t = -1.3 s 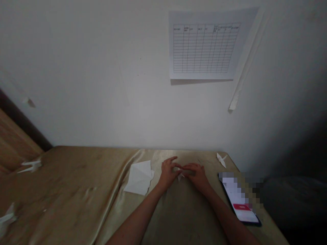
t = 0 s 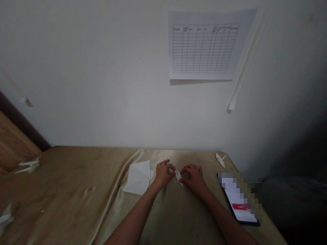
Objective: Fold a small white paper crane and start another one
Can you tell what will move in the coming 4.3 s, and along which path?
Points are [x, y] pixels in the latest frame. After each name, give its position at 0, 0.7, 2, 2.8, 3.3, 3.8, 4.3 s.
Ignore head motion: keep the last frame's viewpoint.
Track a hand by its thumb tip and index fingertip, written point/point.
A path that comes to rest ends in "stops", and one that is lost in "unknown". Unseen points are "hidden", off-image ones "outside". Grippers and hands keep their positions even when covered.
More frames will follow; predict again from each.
left hand: [174, 174]/[175, 170] [174, 179]/[174, 172] [182, 171]/[181, 171] [181, 174]/[181, 173] [180, 173]/[181, 172] [180, 173]/[180, 172] [183, 172]/[183, 170]
right hand: [181, 179]/[181, 175] [183, 178]/[180, 174] [183, 171]/[182, 169] [183, 173]/[182, 172] [184, 173]/[183, 173] stops

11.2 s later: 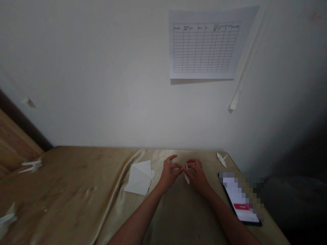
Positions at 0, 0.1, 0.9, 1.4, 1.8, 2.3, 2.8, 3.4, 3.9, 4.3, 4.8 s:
small white paper crane: [187, 175] [187, 175] [185, 165] [184, 170] stops
left hand: [183, 170]/[183, 169] [182, 169]/[182, 169] [178, 164]/[178, 164] [179, 168]/[180, 164] [180, 170]/[179, 168] [180, 171]/[180, 170] [180, 171]/[179, 170] [178, 170]/[178, 169] [178, 170]/[178, 169] [179, 173]/[177, 173] [180, 172]/[178, 170]

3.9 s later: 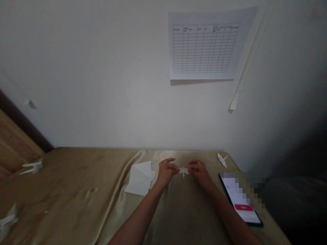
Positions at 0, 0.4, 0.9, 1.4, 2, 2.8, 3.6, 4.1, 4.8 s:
small white paper crane: [184, 171] [184, 174] [185, 173] [184, 173] [184, 175] [184, 171] [183, 168] [198, 161] [208, 159]
left hand: [179, 170]/[178, 170] [179, 173]/[178, 173] [180, 172]/[179, 171] [181, 172]/[180, 170] [181, 173]/[181, 172] [181, 170]/[180, 170] [176, 165]/[175, 166] stops
right hand: [189, 170]/[188, 172] [189, 173]/[189, 174] [189, 172]/[189, 174] [186, 172]/[186, 173] [187, 172]/[187, 175] [188, 170]/[188, 173] [192, 169]/[192, 170] [204, 162]/[204, 165] [215, 163]/[218, 165]

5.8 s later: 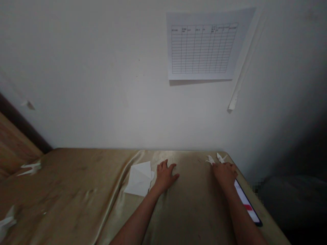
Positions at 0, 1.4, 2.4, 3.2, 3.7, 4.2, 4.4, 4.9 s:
creased white paper square: [141, 172] [141, 172] [143, 170] [150, 169] [151, 169] [152, 167] stops
left hand: [178, 176]/[176, 165] [164, 166]/[161, 162] [146, 165]/[145, 167] [151, 187]/[158, 170] [150, 183]/[156, 172] [154, 172]/[156, 173] [157, 174]/[159, 174] [154, 177]/[157, 171]
right hand: [215, 164]/[219, 167] [193, 169]/[193, 166] [191, 172]/[191, 170] stops

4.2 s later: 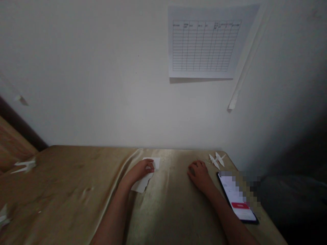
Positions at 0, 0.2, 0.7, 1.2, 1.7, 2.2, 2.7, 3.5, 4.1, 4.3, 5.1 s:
creased white paper square: [151, 165] [152, 165] [153, 165] [153, 165] [153, 163] [165, 163] [168, 158] [163, 162] [147, 163] stops
white paper square: hidden hidden hidden hidden hidden hidden [170, 168] [179, 166] [182, 169] stops
left hand: [153, 171]/[154, 171] [155, 173]/[157, 172] [152, 176]/[156, 170] [152, 175]/[154, 171] [155, 170]/[156, 171] [170, 171]/[169, 173] [170, 164]/[169, 166] [164, 172]/[166, 169] [144, 165]/[147, 168] [148, 167]/[148, 169] [182, 176]/[182, 164]
right hand: [190, 171]/[189, 168] [190, 172]/[189, 169] [190, 172]/[189, 169] [190, 172]/[189, 169] [190, 172]/[189, 169] [189, 172]/[189, 169] [189, 172]/[187, 167] [189, 170]/[185, 169] [193, 172]/[188, 169] [193, 173]/[188, 167] [189, 174]/[183, 165]

